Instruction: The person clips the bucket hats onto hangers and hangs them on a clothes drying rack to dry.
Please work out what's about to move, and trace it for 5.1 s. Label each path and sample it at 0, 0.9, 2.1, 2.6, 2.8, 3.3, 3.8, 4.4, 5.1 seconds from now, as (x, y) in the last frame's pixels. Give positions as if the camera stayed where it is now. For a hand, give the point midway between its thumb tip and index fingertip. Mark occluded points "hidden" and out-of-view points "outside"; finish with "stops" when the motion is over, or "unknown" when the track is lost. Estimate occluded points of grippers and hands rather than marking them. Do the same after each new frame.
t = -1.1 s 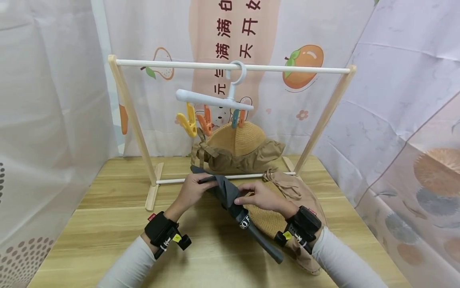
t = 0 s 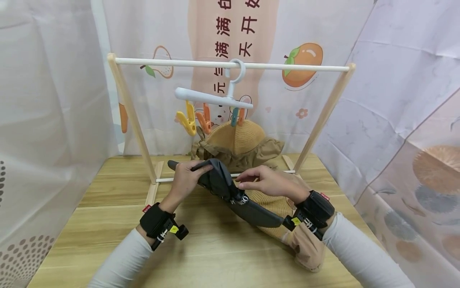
black bucket hat with white lettering: (226, 190) (219, 186) (218, 177) (220, 173) (221, 172) (221, 169) (223, 168) stops
left hand: (216, 166) (214, 158) (217, 146) (219, 139) (219, 137) (222, 136) (223, 134) (225, 134) (230, 134)
right hand: (241, 184) (242, 178) (237, 157) (237, 147) (238, 138) (239, 125) (238, 116) stops

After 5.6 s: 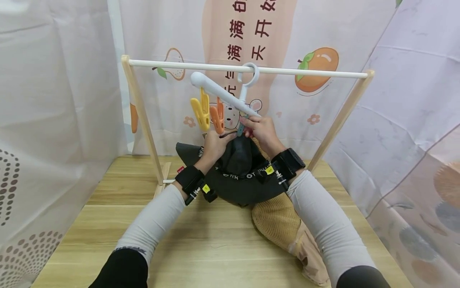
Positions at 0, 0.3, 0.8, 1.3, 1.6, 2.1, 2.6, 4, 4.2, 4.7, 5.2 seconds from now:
black bucket hat with white lettering: (236, 172) (237, 171) (237, 168) (234, 164) (235, 161) (238, 161) stops
left hand: (240, 133) (240, 131) (239, 131) (234, 128) (232, 130) (227, 139) (232, 156) (246, 186) (250, 191) (260, 204) (266, 217)
right hand: (244, 121) (244, 121) (246, 122) (246, 126) (248, 132) (253, 146) (262, 164) (268, 205) (270, 214) (272, 229) (271, 233)

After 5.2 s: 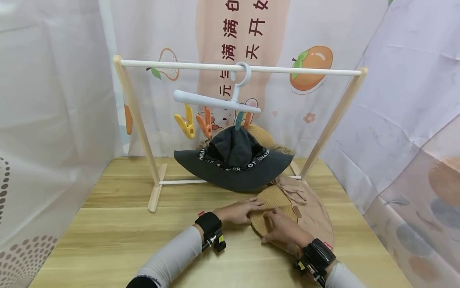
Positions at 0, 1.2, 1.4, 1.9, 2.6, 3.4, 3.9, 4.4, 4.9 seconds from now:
left hand: (262, 216) (265, 226) stops

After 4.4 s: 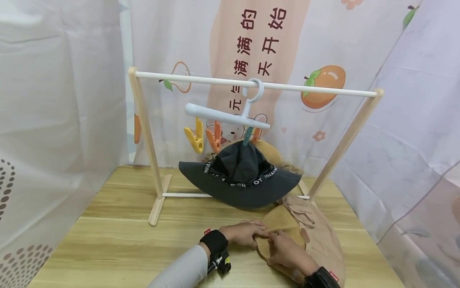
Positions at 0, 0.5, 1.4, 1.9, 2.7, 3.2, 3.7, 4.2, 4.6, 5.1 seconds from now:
tan woven hat with fabric brim: (300, 236) (300, 235) (300, 235) (299, 238) (290, 243) (291, 250) (288, 259) (287, 259) (287, 260) (283, 256)
left hand: (268, 244) (268, 245) (269, 244) (269, 246) (265, 245) (267, 239) (263, 235) (265, 232) (267, 230) (261, 222)
right hand: (273, 256) (272, 255) (274, 255) (277, 257) (276, 257) (278, 255) (277, 255) (281, 254) (284, 252) (280, 242)

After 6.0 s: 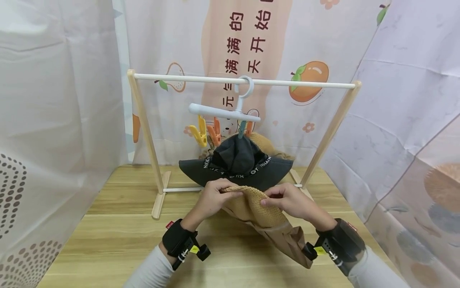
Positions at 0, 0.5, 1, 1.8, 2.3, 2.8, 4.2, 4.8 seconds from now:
tan woven hat with fabric brim: (264, 219) (251, 215) (236, 210) (227, 197) (223, 189) (225, 184) stops
left hand: (246, 194) (236, 185) (228, 177) (215, 162) (214, 155) (215, 151) (214, 147) (210, 147)
right hand: (265, 206) (255, 201) (247, 191) (235, 169) (224, 142) (215, 130) (212, 127) (213, 134)

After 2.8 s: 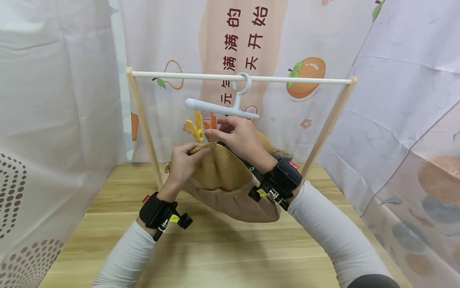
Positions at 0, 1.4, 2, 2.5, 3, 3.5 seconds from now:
left hand: (214, 148) (214, 144) (210, 145) (210, 145) (204, 147) (197, 146)
right hand: (215, 127) (211, 124) (213, 131) (215, 132) (225, 151) (232, 166)

